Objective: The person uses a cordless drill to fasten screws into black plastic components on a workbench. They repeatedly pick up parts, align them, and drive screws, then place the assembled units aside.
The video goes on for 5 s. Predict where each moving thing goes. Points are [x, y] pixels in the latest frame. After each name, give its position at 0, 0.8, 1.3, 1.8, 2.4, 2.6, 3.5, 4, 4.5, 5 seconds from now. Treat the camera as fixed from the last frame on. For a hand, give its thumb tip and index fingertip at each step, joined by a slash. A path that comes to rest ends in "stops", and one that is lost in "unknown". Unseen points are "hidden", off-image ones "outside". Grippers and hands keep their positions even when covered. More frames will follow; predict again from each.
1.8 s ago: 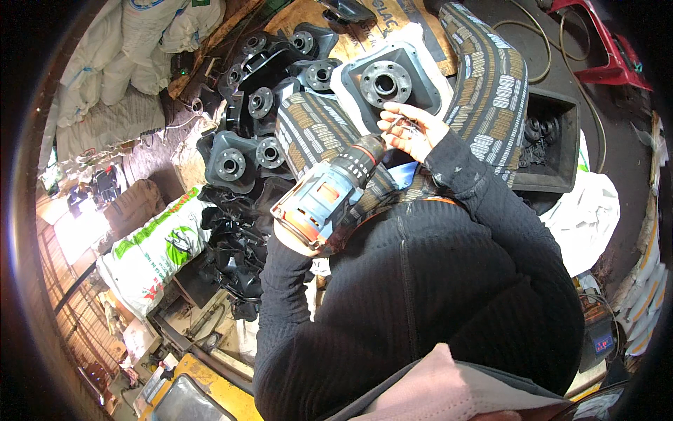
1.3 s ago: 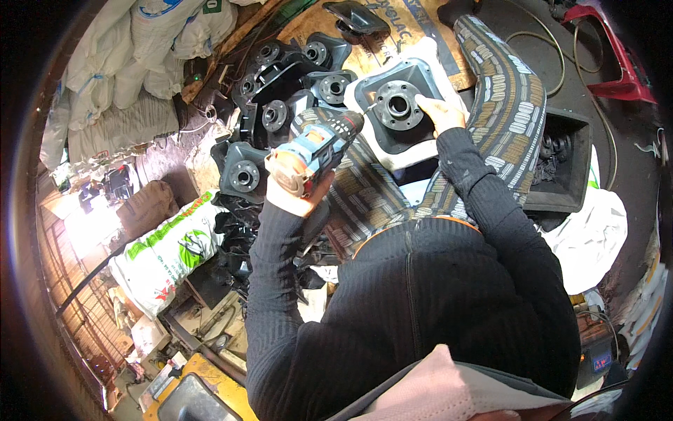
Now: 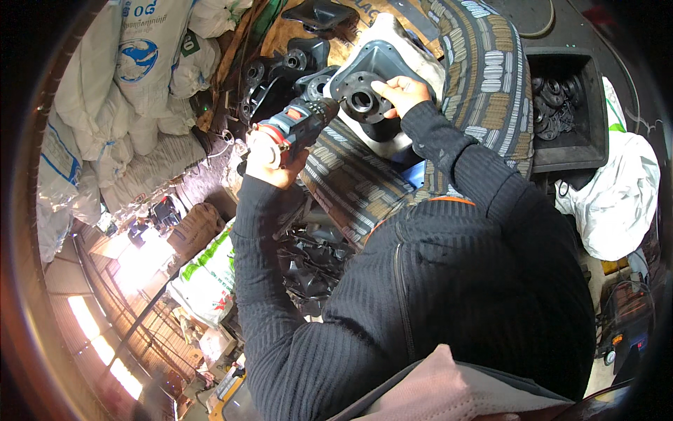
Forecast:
blue and orange cordless drill: [290, 129] [285, 126] [304, 132] [309, 125] [334, 177] [323, 183] [337, 198] [334, 201] [343, 206] [312, 183]
handful of small metal screws: hidden hidden hidden hidden hidden [430, 86] [411, 124] [407, 125] [397, 129] [429, 120]
left hand: [296, 156]/[293, 124] [298, 151]/[294, 121] [302, 150]/[307, 134] [319, 153]/[310, 137] [344, 203]/[342, 179] [338, 200]/[337, 181] [353, 212]/[350, 193] [350, 210]/[352, 192] [332, 206]/[335, 174] [330, 201]/[326, 179]
right hand: [373, 85]/[378, 91] [371, 84]/[377, 89] [381, 94]/[390, 99] [380, 83]/[393, 91] [381, 75]/[394, 82] [405, 66]/[400, 73] [407, 90]/[376, 103] [398, 94]/[371, 106] [384, 103]/[372, 110] [420, 94]/[403, 99]

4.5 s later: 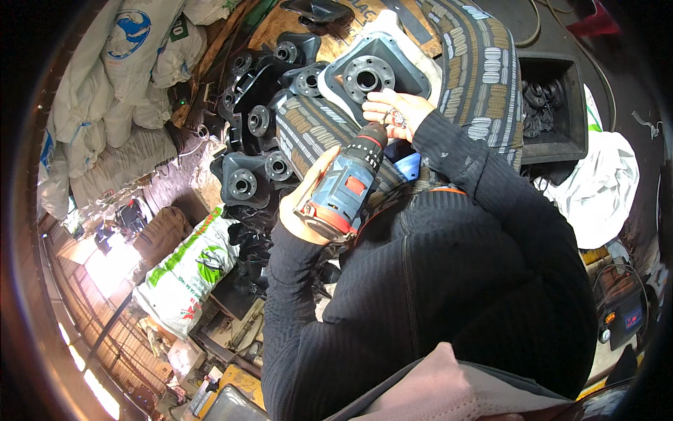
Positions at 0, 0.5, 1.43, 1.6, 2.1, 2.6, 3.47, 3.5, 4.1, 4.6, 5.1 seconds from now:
blue and orange cordless drill: [345, 186] [308, 165] [333, 144] [338, 143] [321, 157] [344, 170] [330, 147] [331, 144] [355, 124] [351, 123] [325, 149]
handful of small metal screws: [395, 117] [423, 112] hidden hidden [412, 102] [410, 116] [417, 118] [418, 118] [422, 115] [419, 110] [420, 121]
left hand: [334, 186]/[337, 153] [325, 185]/[323, 161] [330, 155]/[326, 130] [312, 130]/[331, 121] [334, 175]/[338, 152] [359, 189]/[363, 167] [349, 167]/[355, 141] [346, 165]/[350, 140] [334, 109]/[349, 98] [343, 128]/[350, 111] [340, 182]/[341, 159]
right hand: [386, 90]/[370, 98] [417, 87]/[399, 91] [403, 76]/[386, 79] [404, 77]/[388, 81] [415, 71]/[385, 82] [406, 80]/[381, 107] [416, 91]/[396, 100] [416, 93]/[397, 98] [418, 100]/[405, 94] [417, 93]/[407, 88] [410, 98]/[400, 102]

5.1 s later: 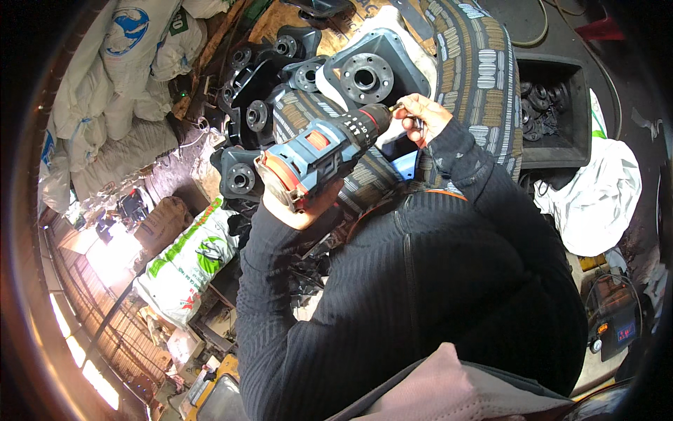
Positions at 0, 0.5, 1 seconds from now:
left hand: [332, 186]/[334, 163] [333, 195]/[336, 168] [315, 176]/[317, 150]

